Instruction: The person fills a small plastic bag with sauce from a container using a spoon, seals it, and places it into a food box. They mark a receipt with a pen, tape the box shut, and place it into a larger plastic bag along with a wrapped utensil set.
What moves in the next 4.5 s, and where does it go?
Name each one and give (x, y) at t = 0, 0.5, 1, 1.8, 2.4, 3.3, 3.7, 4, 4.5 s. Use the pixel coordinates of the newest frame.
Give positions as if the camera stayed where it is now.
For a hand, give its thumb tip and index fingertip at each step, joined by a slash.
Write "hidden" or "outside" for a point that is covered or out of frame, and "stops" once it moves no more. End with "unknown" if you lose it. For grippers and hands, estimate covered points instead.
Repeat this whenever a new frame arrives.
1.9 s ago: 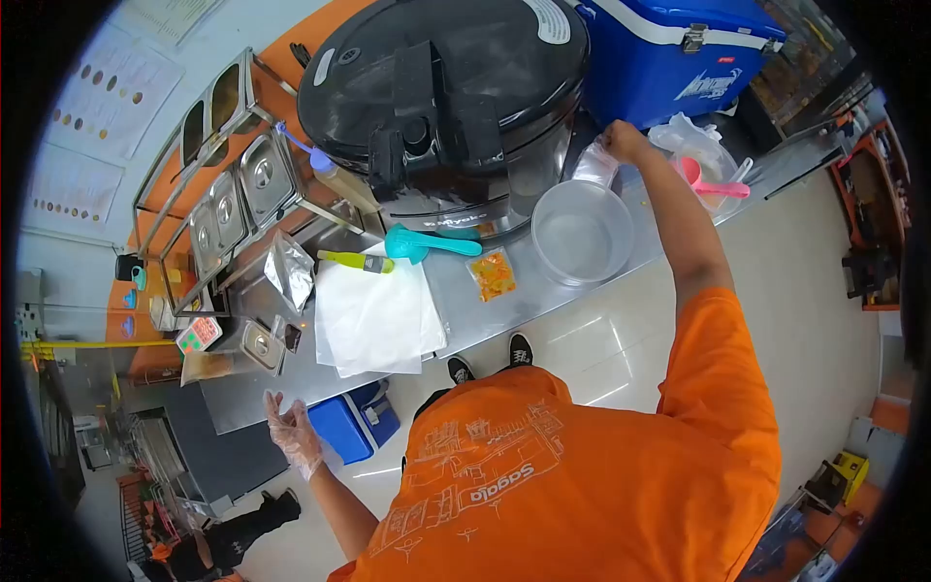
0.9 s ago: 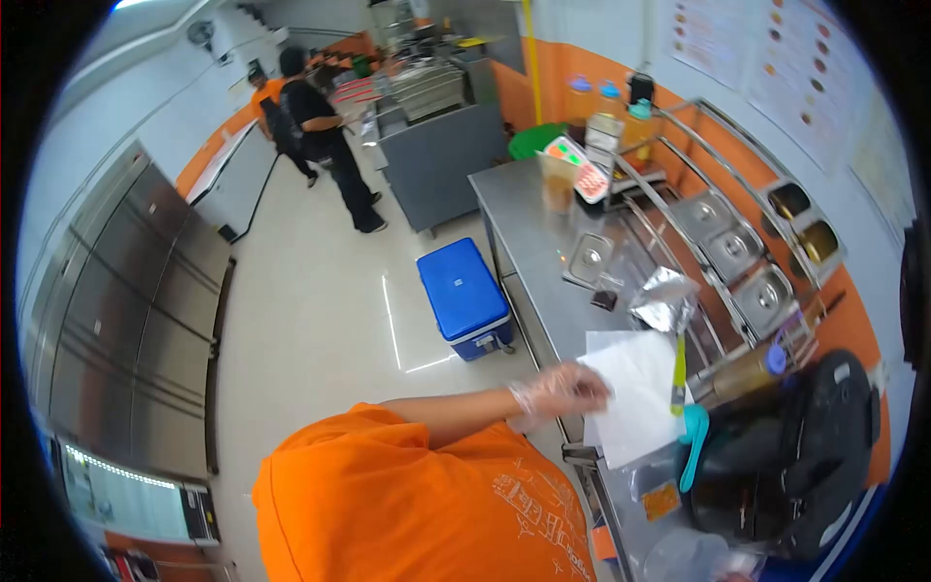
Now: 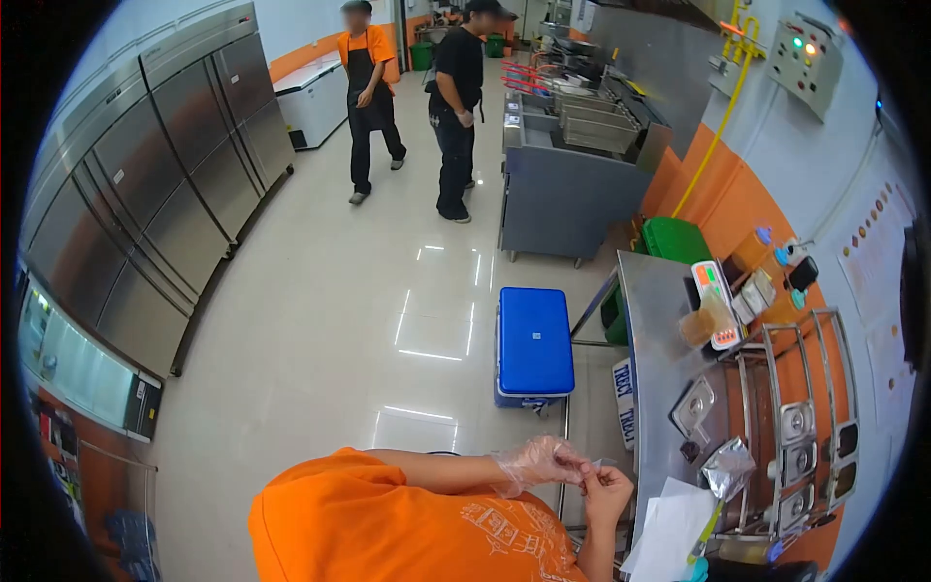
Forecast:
small clear plastic zip bag: (592, 467) (543, 446) (523, 436) (520, 440) (522, 434) (648, 520) (731, 512) (744, 522) (749, 535)
left hand: (582, 478)/(588, 469) (536, 449)/(534, 448) (515, 435)/(518, 442) (513, 444)/(512, 448) (523, 442)/(526, 440) (651, 518)/(632, 510) (728, 510)/(727, 502) (742, 518)/(749, 519) (744, 529)/(741, 531)
right hand: (585, 466)/(588, 475) (541, 441)/(548, 451) (523, 435)/(525, 438) (520, 441)/(525, 445) (526, 439)/(536, 438) (638, 529)/(635, 537) (723, 525)/(726, 528) (736, 531)/(737, 536) (746, 543)/(745, 544)

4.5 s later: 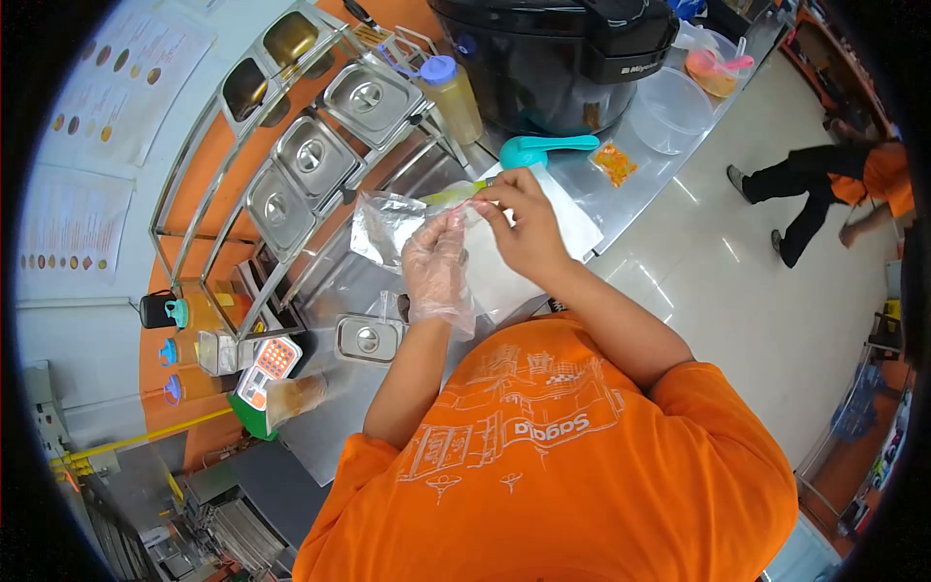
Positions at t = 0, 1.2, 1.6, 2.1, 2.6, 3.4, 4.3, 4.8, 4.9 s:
small clear plastic zip bag: (463, 201) (419, 209) (397, 256) (303, 305) (285, 312) (326, 326) (227, 288) (184, 157) (190, 134)
black measuring spoon: hidden hidden (249, 108) (249, 108) (242, 101) (261, 85) (261, 67) (248, 53) (246, 52)
left hand: (460, 222)/(463, 217) (421, 236)/(410, 244) (419, 288)/(397, 250) (346, 310)/(311, 276) (296, 321)/(276, 290) (311, 342)/(328, 314) (225, 307)/(225, 287) (188, 149)/(178, 143) (196, 134)/(184, 124)
right hand: (480, 206)/(481, 200) (451, 214)/(458, 186) (415, 244)/(389, 178) (306, 276)/(249, 232) (248, 105)/(251, 95) (259, 63)/(264, 63) (280, 33)/(284, 39) (273, 18)/(275, 27) (274, 15)/(276, 22)

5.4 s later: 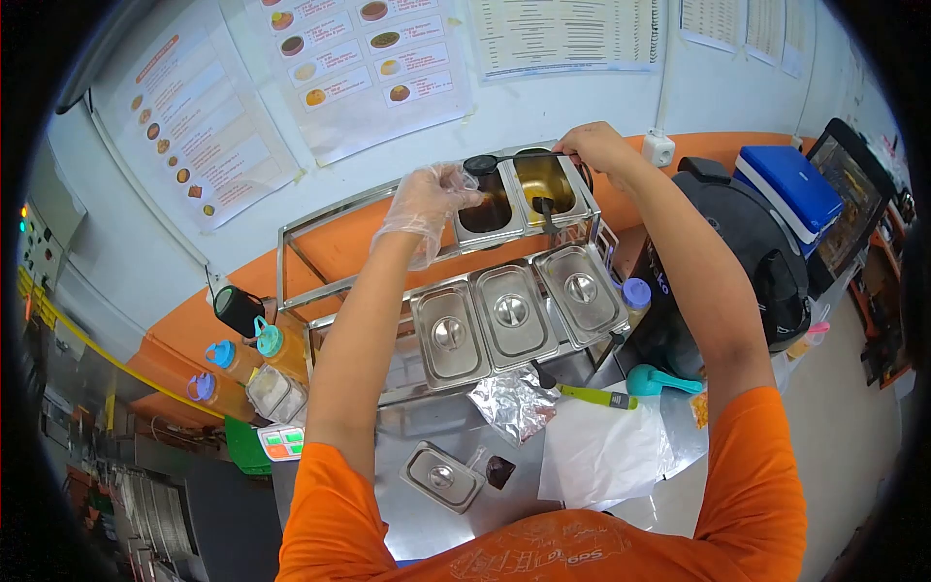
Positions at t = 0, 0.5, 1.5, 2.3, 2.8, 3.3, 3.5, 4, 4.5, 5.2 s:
small clear plastic zip bag: (460, 185) (469, 186) (448, 180) (431, 182) (452, 186) (454, 174) (452, 175) (443, 162) (436, 185) (591, 432)
black measuring spoon: (512, 157) (507, 154) (501, 155) (510, 195) (507, 144) (481, 147) (476, 144) (490, 126) (496, 178) hidden
left hand: (476, 204)/(464, 174) (485, 198)/(475, 185) (452, 171)/(434, 152) (446, 176)/(428, 159) (467, 189)/(458, 176) (476, 179)/(465, 179) (475, 176)/(463, 174) (461, 165)/(449, 150) (445, 184)/(433, 158) (587, 447)/(599, 385)
right hand: (564, 145)/(554, 151) (539, 127)/(541, 133) (543, 133)/(543, 130) (553, 176)/(552, 179) (558, 131)/(554, 137) (516, 138)/(514, 131) (510, 151)/(507, 142) (540, 126)/(536, 121) (511, 175)/(515, 164) (628, 424)/(611, 446)

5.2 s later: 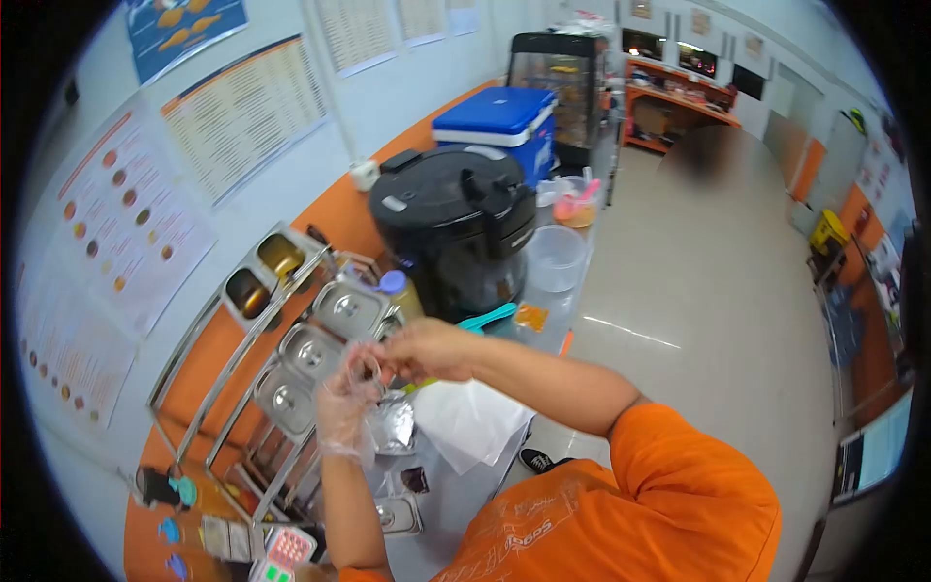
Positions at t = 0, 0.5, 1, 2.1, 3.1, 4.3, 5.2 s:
small clear plastic zip bag: (370, 372) (446, 426) (397, 480) (489, 569) (473, 543) (469, 535) (467, 545)
left hand: (383, 387)/(363, 345) (462, 450)/(450, 397) (407, 494)/(382, 490) outside/(493, 579) (471, 551)/(469, 549) (468, 546)/(464, 550) (467, 548)/(457, 553)
right hand: (373, 346)/(385, 370) (455, 407)/(462, 416) (402, 448)/(406, 456) (475, 560)/(483, 558) (450, 530)/(458, 530) (465, 529)/(463, 524) (467, 531)/(467, 525)

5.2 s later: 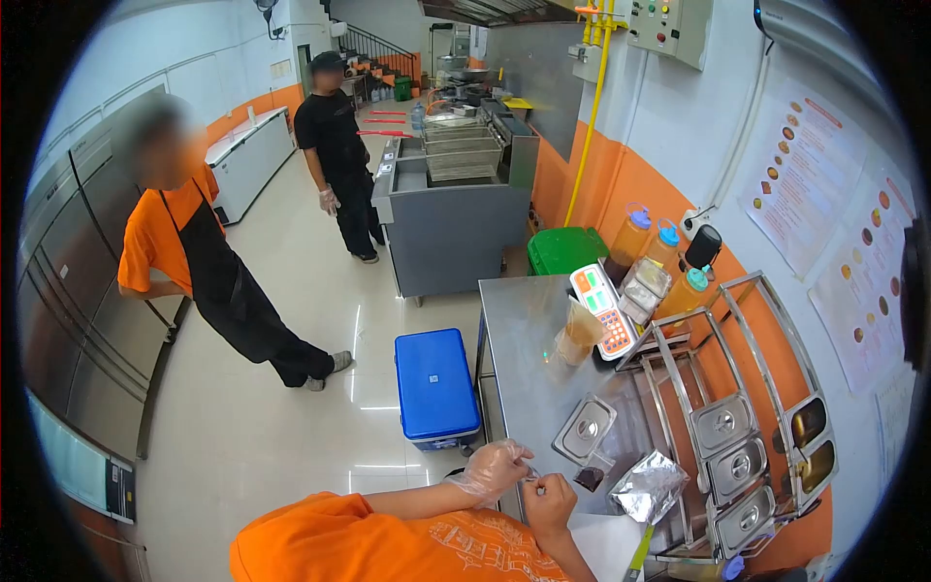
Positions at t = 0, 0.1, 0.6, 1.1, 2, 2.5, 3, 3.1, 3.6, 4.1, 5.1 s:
small clear plastic zip bag: (528, 470) (527, 469) (520, 476) (521, 478) (518, 483) (505, 481) (510, 475) (508, 472) (513, 477) (532, 436) (541, 449)
left hand: (526, 468)/(529, 458) (525, 467)/(527, 457) (522, 465)/(520, 456) (519, 471)/(519, 463) (520, 472)/(521, 470) (511, 467)/(508, 463) (514, 487)/(522, 461) (514, 483)/(521, 462) (511, 476)/(516, 465) (532, 433)/(535, 425) (521, 441)/(529, 425)
right hand: (537, 481)/(542, 487) (536, 480)/(542, 485) (529, 477)/(532, 475) (529, 481)/(534, 483) (530, 487)/(536, 482) (514, 483)/(519, 478) (517, 479)/(524, 472) (520, 479)/(527, 472) (528, 475)/(536, 472) (546, 431)/(551, 421) (545, 441)/(544, 440)

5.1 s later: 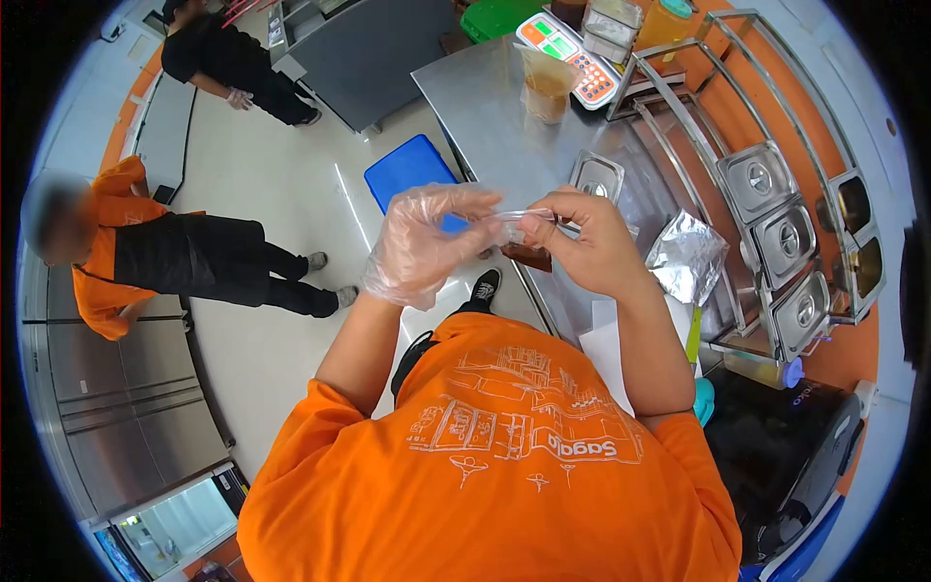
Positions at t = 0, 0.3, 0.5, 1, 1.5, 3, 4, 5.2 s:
small clear plastic zip bag: (525, 239) (530, 241) (529, 225) (510, 226) (516, 235) (506, 243) (527, 254) (563, 210)
left hand: (493, 236)/(496, 209) (494, 232)/(500, 193) (527, 227)/(527, 198) (513, 226)/(506, 218) (512, 234)/(501, 225) (514, 239)/(508, 184) (533, 258)/(529, 201) (551, 196)/(549, 198)
right hand: (526, 226)/(527, 223) (534, 232)/(529, 221) (540, 217)/(537, 203) (542, 225)/(545, 213) (543, 236)/(539, 228) (524, 236)/(515, 223) (529, 223)/(538, 208) (580, 232)/(606, 209)

